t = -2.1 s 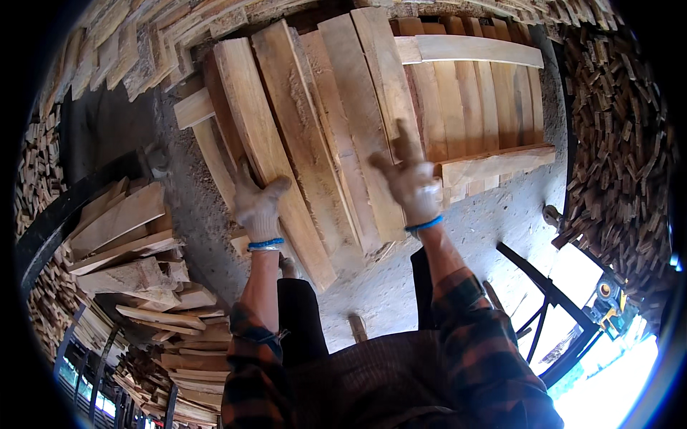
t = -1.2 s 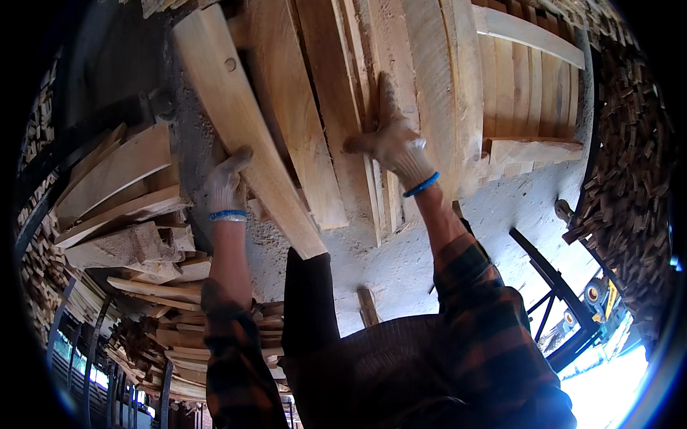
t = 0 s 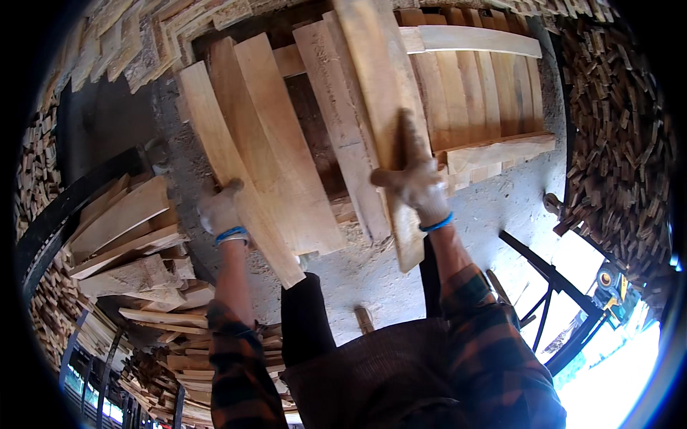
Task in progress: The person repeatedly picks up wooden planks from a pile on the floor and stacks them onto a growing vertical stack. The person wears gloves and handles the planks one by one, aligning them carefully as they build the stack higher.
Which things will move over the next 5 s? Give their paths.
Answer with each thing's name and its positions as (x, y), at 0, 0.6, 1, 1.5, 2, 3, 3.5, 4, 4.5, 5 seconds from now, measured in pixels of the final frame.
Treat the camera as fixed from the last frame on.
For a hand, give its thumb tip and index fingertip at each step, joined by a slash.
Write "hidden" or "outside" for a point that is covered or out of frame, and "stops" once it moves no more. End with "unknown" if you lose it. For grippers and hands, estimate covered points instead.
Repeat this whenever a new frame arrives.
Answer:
pale plank with round knot: (236, 177) (242, 161) (242, 161) (242, 161) (243, 164) (235, 165) (221, 165) (208, 166) (219, 166) (220, 189)
brown grained plank: (242, 129) (242, 129) (242, 129) (242, 129) (242, 129) (242, 129) (243, 153) stops
long rough-edged plank: (341, 129) (333, 128) (333, 131) (350, 126) (323, 136) (323, 136) (311, 135) (316, 142) stops
light tan plank: (399, 105) (397, 106) (425, 103) (379, 104) (352, 111) (357, 113) (340, 120) stops
bark-edged tan plank: (386, 123) (445, 95) (445, 95) (445, 95) (445, 95) (445, 95) (445, 95) (444, 85) (379, 103) (413, 99)
left hand: (237, 182)/(227, 174) (335, 143)/(325, 133) (347, 144)/(315, 131) (330, 164)/(298, 146) (261, 188)/(249, 180) (248, 184)/(233, 174) (224, 190)/(227, 181) (226, 213)/(216, 201) (221, 196)/(231, 198) (253, 193)/(260, 189)
right hand: (378, 176)/(413, 111) (399, 138)/(415, 107) (431, 139)/(436, 118) (387, 139)/(394, 111) (355, 145)/(386, 100) (381, 114)/(394, 101) (354, 125)/(355, 121) (412, 125)/(446, 90) (379, 123)/(385, 102) (407, 107)/(405, 104)

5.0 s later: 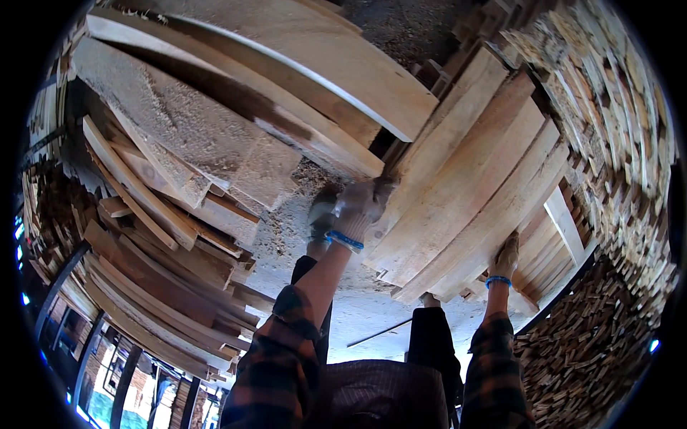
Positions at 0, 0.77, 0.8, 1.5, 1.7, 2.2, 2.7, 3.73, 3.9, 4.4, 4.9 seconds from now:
bundle of wooden planks: hidden (206, 60) (206, 60) (141, 107) (121, 169) (162, 200) (167, 238) outside (353, 397) (354, 360) (398, 388)
left hand: (388, 181)/(383, 178) (196, 178)/(188, 167) (211, 165)/(193, 161) (173, 210)/(189, 187) (217, 253)/(223, 227) (220, 277)/(235, 258) (237, 296)/(243, 276) (375, 422)/(378, 408) (372, 392)/(373, 378) (354, 336)/(367, 333) (370, 391)/(355, 373)
right hand: (517, 233)/(511, 224) (439, 72)/(424, 66) (414, 59)/(403, 59) (200, 192)/(223, 121) (198, 261)/(200, 179) (240, 248)/(262, 208) (238, 314)/(261, 232) (391, 408)/(400, 373) (383, 373)/(394, 346) (369, 323)/(372, 316) (384, 370)/(380, 346)

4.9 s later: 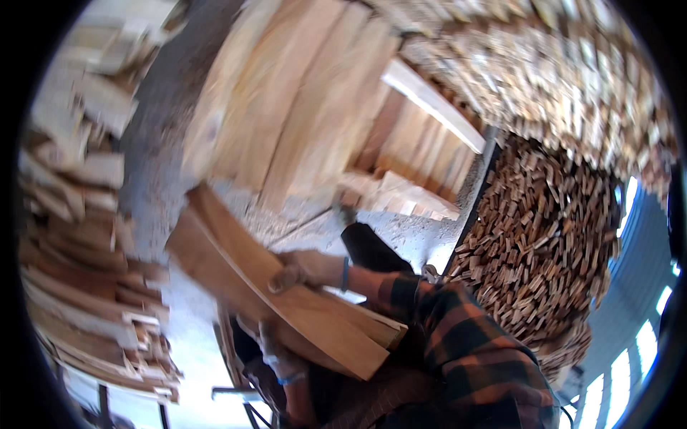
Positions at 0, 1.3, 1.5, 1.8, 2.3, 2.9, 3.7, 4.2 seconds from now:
bundle of wooden planks: (279, 284) (447, 159) (452, 162) (464, 132) (464, 132) hidden hidden hidden
tapered pale plank: hidden (435, 172) (443, 178) (443, 170) (367, 105) stops
plank with bark streak: hidden hidden hidden hidden hidden (428, 147) (392, 117) (383, 122)
broad brown plank: hidden hidden hidden hidden hidden (435, 168) (420, 144) (411, 134)
left hand: (284, 329)/(264, 316) (404, 171)/(384, 151) (404, 167)/(386, 139) (195, 59)/(177, 59) (181, 71)/(179, 67) (424, 170)/(408, 137) (388, 144)/(369, 111) (344, 132)/(332, 95)
right hand: (273, 283)/(269, 268) (424, 182)/(433, 172) (415, 183)/(438, 176) (421, 187)/(442, 170) (356, 128)/(377, 104) (428, 169)/(428, 166) (402, 154)/(410, 147) (397, 146)/(402, 140)

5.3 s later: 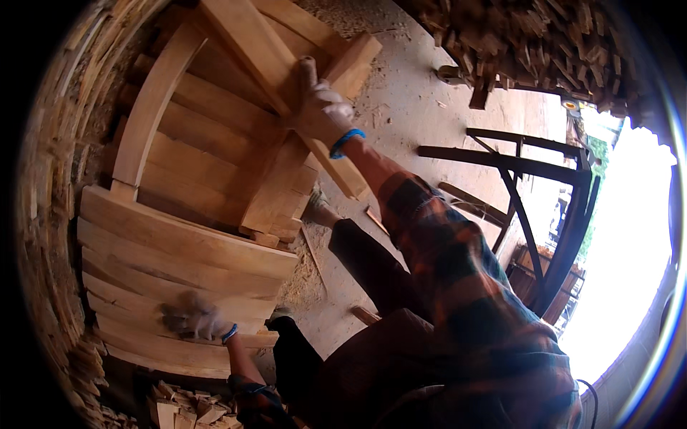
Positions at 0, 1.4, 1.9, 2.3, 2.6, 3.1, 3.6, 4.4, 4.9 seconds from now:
reddish narrow plank: (284, 86) (317, 93) (270, 370) (282, 325) (285, 347) (226, 163) (216, 151) (200, 162) hidden
left hand: (196, 292)/(167, 302) (193, 288)/(163, 300) (257, 374)/(256, 356) (279, 326)/(269, 324) (265, 355)/(262, 345) (202, 310)/(178, 325) (220, 279)/(185, 300) (223, 309)/(194, 316) (218, 428)/(225, 425)
right hand: (295, 119)/(322, 63) (296, 115)/(299, 56) (305, 372)/(266, 352) (285, 321)/(252, 306) (306, 348)/(269, 340) (245, 181)/(232, 150) (214, 141)/(217, 131) (195, 188)/(187, 164) (136, 373)/(137, 360)

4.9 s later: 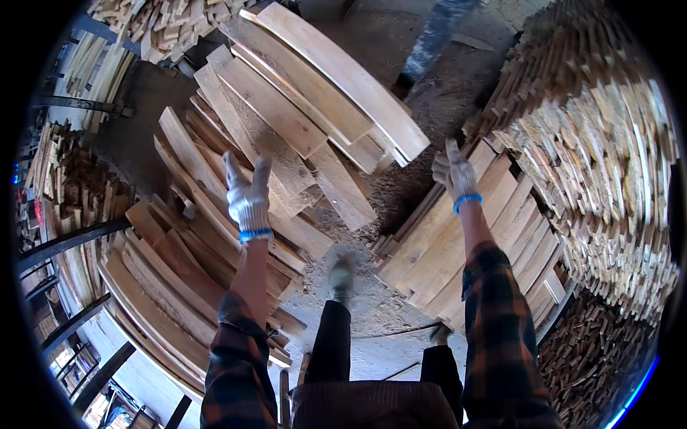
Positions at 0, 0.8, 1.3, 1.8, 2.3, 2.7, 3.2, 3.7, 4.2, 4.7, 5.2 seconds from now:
bundle of mixed planks: (301, 113) (271, 116) (272, 119) (277, 120) (259, 172) (278, 218) (296, 245) (335, 285) (510, 242) (539, 229) (550, 284)
left hand: (271, 164)/(235, 161) (258, 145)/(225, 156) (261, 148)/(229, 154) (255, 145)/(231, 147) (240, 217)/(255, 211) (262, 272)/(265, 260) (275, 297)/(288, 285) (307, 340)/(309, 332) (406, 337)/(389, 314) (478, 271)/(479, 259) (517, 330)/(517, 303)
right hand: (450, 144)/(437, 144) (364, 196)/(384, 171) (351, 75)/(370, 81) (317, 108)/(340, 89) (282, 191)/(314, 141) (314, 245)/(328, 203) (339, 280)/(345, 237) (362, 303)/(358, 268) (533, 378)/(545, 297) (523, 307)/(540, 283) (523, 321)/(529, 310)

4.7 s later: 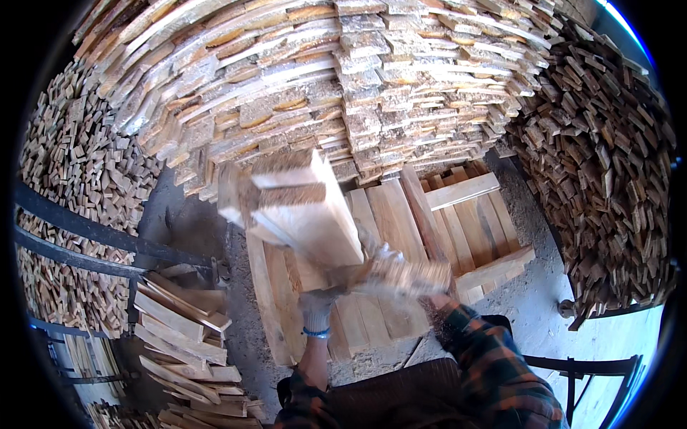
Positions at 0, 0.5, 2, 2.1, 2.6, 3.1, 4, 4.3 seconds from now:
reddish narrow plank: (424, 220) (424, 220) (424, 220) (424, 220) (421, 226) (432, 238) stops
bundle of mixed planks: (311, 225) (391, 227) (472, 232) stops
wide pinkish plank: hidden hidden (523, 216) (513, 217) (485, 232) (495, 224) (488, 234) (384, 344)
left hand: (338, 294)/(330, 286) (399, 301)/(378, 281) (464, 264)/(444, 260) (458, 266)/(442, 260) (455, 258)/(437, 258) (423, 263)/(406, 250) (431, 262)/(410, 250) (375, 350)/(374, 345)
right hand: (365, 285)/(358, 251) (415, 280)/(416, 263) (534, 223)/(525, 219) (526, 226)/(517, 221) (495, 237)/(489, 230) (516, 226)/(501, 227) (486, 251)/(488, 227) (418, 355)/(397, 328)

